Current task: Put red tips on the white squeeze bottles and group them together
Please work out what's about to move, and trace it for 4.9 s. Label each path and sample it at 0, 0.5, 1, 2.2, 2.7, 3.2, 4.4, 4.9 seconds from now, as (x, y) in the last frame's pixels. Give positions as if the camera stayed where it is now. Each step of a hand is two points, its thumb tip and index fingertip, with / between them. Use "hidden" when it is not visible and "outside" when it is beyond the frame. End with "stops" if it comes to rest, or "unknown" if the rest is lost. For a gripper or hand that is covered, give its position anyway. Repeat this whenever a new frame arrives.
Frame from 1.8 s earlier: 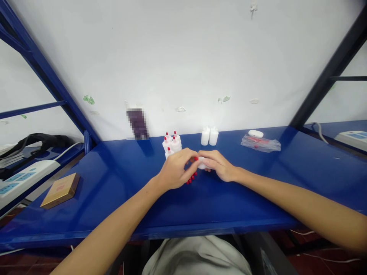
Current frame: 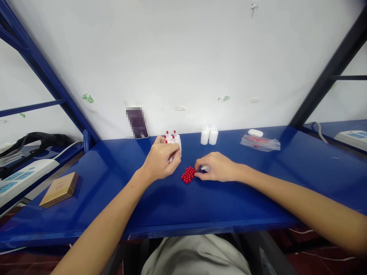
stack of white nozzle caps: (205, 168) (208, 161) (209, 166) (207, 166) (206, 167) hidden hidden (205, 163)
white nozzle cap with red tip: hidden hidden hidden hidden hidden hidden (176, 173) (177, 164)
left hand: (178, 151)/(175, 159) (192, 167)/(197, 164) (196, 159)/(197, 155) unknown
right hand: (196, 175)/(196, 173) (196, 166)/(196, 166) (197, 155)/(203, 167) (199, 168)/(207, 175) (196, 168)/(203, 175) (199, 169)/(204, 176) (196, 159)/(204, 159) (197, 165)/(203, 163)

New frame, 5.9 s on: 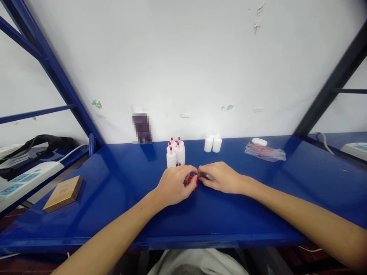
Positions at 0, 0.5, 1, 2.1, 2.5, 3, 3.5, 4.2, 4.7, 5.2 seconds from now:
stack of white nozzle caps: (209, 176) (210, 173) (213, 182) (208, 179) (206, 178) (217, 166) (211, 171) (208, 171) (206, 171) (206, 174)
white nozzle cap with red tip: hidden hidden hidden hidden (202, 177) (184, 161) (183, 162) (181, 163) stops
left hand: (194, 177)/(196, 176) (195, 175)/(200, 170) (197, 176)/(200, 171) (204, 186)/(210, 180) (198, 177)/(202, 175) (180, 161)/(181, 160) (179, 161)/(183, 158) (181, 165)/(187, 161) (179, 162)/(183, 159) (179, 162)/(183, 160)
right hand: (201, 179)/(203, 180) (201, 176)/(201, 176) (198, 173)/(196, 176) (202, 183)/(193, 176) (199, 176)/(194, 170) (201, 171)/(205, 167) (207, 164)/(198, 167) (204, 168)/(200, 172) (200, 171)/(195, 172) (199, 176)/(196, 176)

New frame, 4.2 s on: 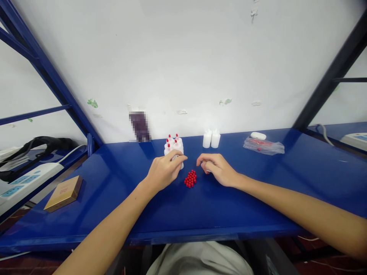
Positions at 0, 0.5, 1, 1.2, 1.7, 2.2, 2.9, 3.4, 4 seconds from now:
white nozzle cap with red tip: hidden hidden hidden hidden hidden (203, 174) (203, 174) (181, 158) (181, 158)
left hand: (180, 161)/(186, 158) (177, 159)/(182, 156) (177, 159)/(181, 157) (181, 163)/(188, 161) (191, 170)/(198, 163) (195, 173)/(196, 173) (196, 177)/(199, 175) (177, 157)/(176, 154) (179, 157)/(178, 151)
right hand: (203, 164)/(198, 168) (199, 167)/(194, 169) (197, 172)/(195, 172) (198, 172)/(194, 173) (195, 167)/(194, 169) (197, 177)/(193, 168) (198, 177)/(197, 168) (198, 171)/(196, 172) (195, 172)/(191, 173)

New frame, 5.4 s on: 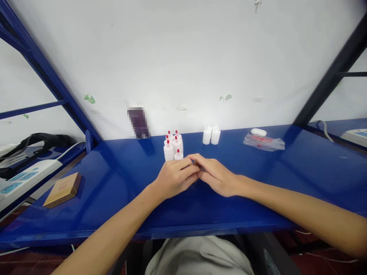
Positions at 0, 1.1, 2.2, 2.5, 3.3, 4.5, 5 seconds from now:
stack of white nozzle caps: (216, 135) (216, 135) (216, 135) (216, 135) (215, 148) (206, 167) (208, 171)
left hand: (198, 172)/(198, 172) (174, 147)/(172, 146) (193, 174)/(196, 176) (190, 172)/(193, 173) (189, 185)/(195, 181) (196, 172)/(198, 170) (196, 176)/(201, 174)
right hand: (200, 174)/(185, 164) (204, 153)/(200, 156) (220, 118)/(220, 115) (216, 124)/(216, 122) (212, 135)/(211, 136) (199, 171)/(197, 171) (194, 175)/(205, 176)

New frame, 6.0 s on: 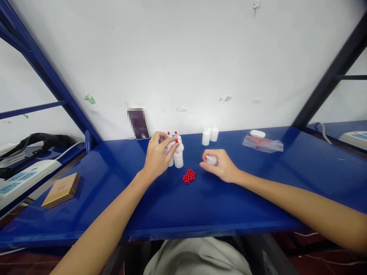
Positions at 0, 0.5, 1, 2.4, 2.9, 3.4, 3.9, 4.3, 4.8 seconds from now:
stack of white nozzle caps: (212, 160) (205, 163) (206, 161) (189, 142) (199, 160) (210, 179) (210, 170) (205, 171) (203, 172)
white nozzle cap with red tip: hidden (198, 167) (188, 157) (176, 145) (175, 145) (178, 147) stops
left hand: (177, 145)/(178, 139) (177, 152)/(178, 153) (188, 166)/(189, 167) (172, 149)/(175, 139) (173, 151)/(179, 143) (191, 175)/(195, 172) (191, 169)/(193, 164) (192, 172)/(200, 167) (194, 175)/(204, 168)
right hand: (199, 163)/(208, 165) (197, 162)/(202, 167) (197, 164)/(197, 160) (180, 141)/(187, 152) (188, 147)/(198, 158) (208, 183)/(210, 183) (193, 163)/(195, 171) (194, 172)/(203, 178) (195, 173)/(200, 181)

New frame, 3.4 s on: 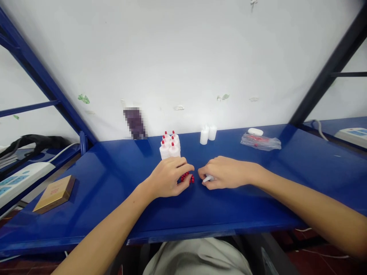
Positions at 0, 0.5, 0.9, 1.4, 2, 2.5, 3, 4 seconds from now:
stack of white nozzle caps: (209, 179) (209, 169) (205, 171) (202, 172) (200, 173) hidden hidden hidden
white nozzle cap with red tip: hidden hidden hidden hidden (197, 173) (170, 171) (166, 172) hidden
left hand: (189, 175)/(194, 172) (190, 169)/(192, 164) (191, 173)/(198, 166) (193, 175)/(203, 168) (189, 174)/(191, 175) (171, 170)/(163, 175) (177, 163)/(158, 170) (176, 157)/(162, 162)
right hand: (207, 183)/(209, 183) (192, 163)/(193, 171) (193, 172)/(202, 178) (193, 173)/(199, 181) (191, 177)/(192, 175) (196, 168)/(186, 166) (195, 168)/(192, 169) (196, 168)/(193, 168)

